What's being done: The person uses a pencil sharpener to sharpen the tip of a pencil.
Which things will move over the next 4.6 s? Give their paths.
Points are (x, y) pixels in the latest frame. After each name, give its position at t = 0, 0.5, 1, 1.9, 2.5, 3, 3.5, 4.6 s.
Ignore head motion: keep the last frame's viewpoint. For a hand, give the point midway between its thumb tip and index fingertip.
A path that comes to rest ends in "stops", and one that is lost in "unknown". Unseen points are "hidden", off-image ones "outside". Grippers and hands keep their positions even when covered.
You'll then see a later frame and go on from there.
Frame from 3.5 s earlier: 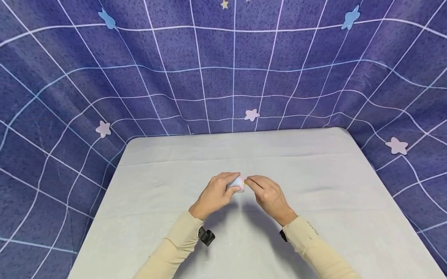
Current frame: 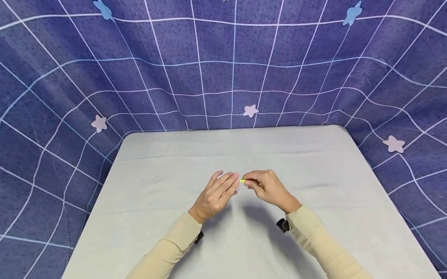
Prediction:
left hand: (233, 185) (235, 186) (232, 180) (236, 187) (234, 179) stops

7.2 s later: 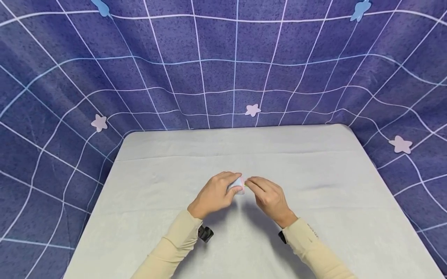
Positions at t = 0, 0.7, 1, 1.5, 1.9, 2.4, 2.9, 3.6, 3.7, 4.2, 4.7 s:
pink and blue pencil sharpener: (237, 184) (241, 190) (238, 184) (235, 181) (243, 186) (243, 187) (240, 182) (245, 189) (244, 188) (233, 181) (234, 181)
left hand: (237, 181) (238, 189) (237, 183) (234, 180) (242, 183) (242, 185) (239, 181) (244, 188) (242, 187) (233, 178) (236, 178)
right hand: (246, 183) (239, 189) (239, 183) (242, 180) (244, 182) (243, 185) (246, 181) (244, 188) (243, 186) (242, 178) (243, 179)

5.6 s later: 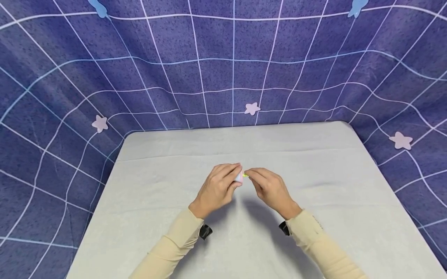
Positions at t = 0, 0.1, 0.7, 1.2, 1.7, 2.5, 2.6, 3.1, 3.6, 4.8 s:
right hand: (243, 174) (244, 173) (245, 175) (240, 182) (240, 177) (244, 174) (244, 174) (241, 181) (241, 176) (238, 183)

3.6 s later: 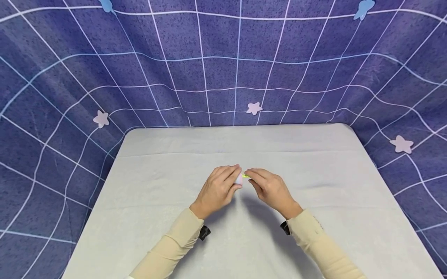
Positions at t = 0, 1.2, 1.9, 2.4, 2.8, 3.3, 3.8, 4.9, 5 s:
pink and blue pencil sharpener: (239, 177) (239, 183) (238, 177) (245, 184) (242, 180) (243, 181) (227, 177) (216, 171) (217, 171)
short yellow pencil: (247, 177) (247, 181) (245, 175) (250, 182) (252, 177) (250, 179) (256, 176) (262, 172) (265, 172)
left hand: (238, 177) (238, 182) (238, 175) (243, 182) (240, 179) (240, 181) (227, 177) (213, 170) (213, 170)
right hand: (243, 176) (240, 182) (245, 174) (243, 183) (240, 180) (240, 181) (253, 179) (258, 176) (259, 176)

